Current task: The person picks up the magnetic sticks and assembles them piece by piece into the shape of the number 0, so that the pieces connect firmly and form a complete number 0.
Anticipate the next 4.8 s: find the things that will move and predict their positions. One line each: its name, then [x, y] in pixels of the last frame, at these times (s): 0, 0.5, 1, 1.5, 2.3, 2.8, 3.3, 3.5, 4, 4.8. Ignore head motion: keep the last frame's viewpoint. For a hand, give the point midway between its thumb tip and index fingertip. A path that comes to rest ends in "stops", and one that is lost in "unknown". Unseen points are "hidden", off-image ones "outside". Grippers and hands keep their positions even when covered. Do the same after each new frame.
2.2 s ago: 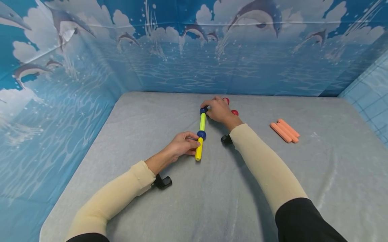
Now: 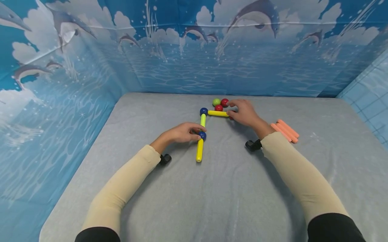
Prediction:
red magnetic ball: [219, 108] [218, 108] [219, 107] [232, 101] [231, 115] [234, 114] [226, 134] [220, 152] [215, 161] [204, 160]
right hand: [233, 109] [229, 107] [223, 107] [236, 100] [235, 114] [239, 114] [231, 134] [225, 151] [221, 161] [210, 161]

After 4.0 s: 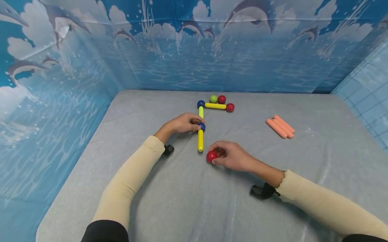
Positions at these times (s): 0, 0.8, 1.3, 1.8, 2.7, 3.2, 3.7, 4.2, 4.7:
red magnetic ball: [212, 157] [201, 156] stops
left hand: [209, 126] [209, 126] [209, 126] [208, 125] [208, 125] [204, 131] [206, 152] stops
right hand: [217, 157] [207, 157] [207, 157] [204, 157] [207, 156] [235, 136] [249, 126] [259, 124] [282, 125]

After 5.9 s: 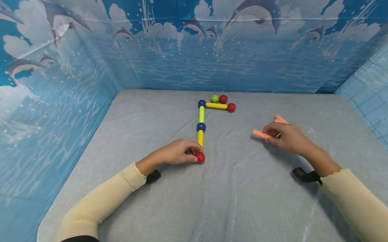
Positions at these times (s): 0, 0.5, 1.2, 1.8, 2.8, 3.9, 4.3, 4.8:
salmon magnetic stick: [264, 136] [241, 152] [224, 158] [217, 160] stops
right hand: [270, 138] [248, 153] [228, 158] [220, 161] [230, 127] [232, 99] [230, 94] [229, 96]

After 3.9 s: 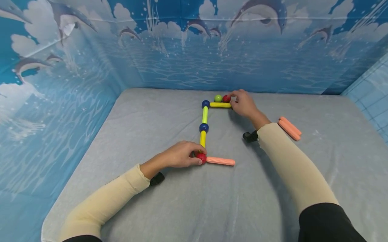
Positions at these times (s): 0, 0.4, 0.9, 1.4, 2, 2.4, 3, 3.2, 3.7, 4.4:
red magnetic ball: [227, 99] [227, 98] [227, 98] [232, 94] [245, 107] [247, 132] [249, 149] [244, 154] [241, 159] [244, 162]
right hand: [235, 100] [234, 95] [233, 97] [239, 93] [247, 108] [251, 131] [253, 150] [249, 157] [246, 162] [248, 164]

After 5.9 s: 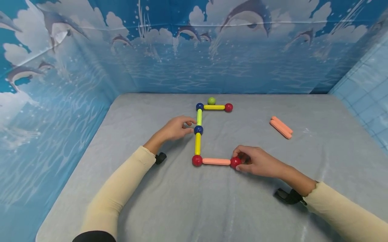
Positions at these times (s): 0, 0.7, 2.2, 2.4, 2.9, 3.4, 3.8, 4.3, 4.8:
salmon magnetic stick: [280, 129] [280, 129] [277, 131] [276, 131] [275, 132] [273, 135] [256, 135] [239, 139] [237, 141]
right hand: [241, 165] [240, 165] [284, 132] [283, 132] [280, 131] [275, 131] [258, 128] [242, 132] [241, 134]

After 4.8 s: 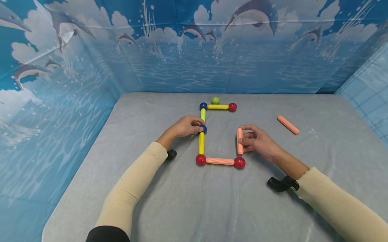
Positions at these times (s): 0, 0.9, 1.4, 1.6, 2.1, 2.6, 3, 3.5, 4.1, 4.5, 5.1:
green magnetic ball: [216, 101] [216, 101] [216, 101] [216, 101] [215, 101] [206, 98] [211, 103] [220, 112] [224, 123] [228, 124] [232, 126]
left hand: [210, 127] [209, 113] [218, 99] [221, 99] [222, 100] [215, 99] [220, 102] [227, 112] [232, 122] [234, 123] [239, 127]

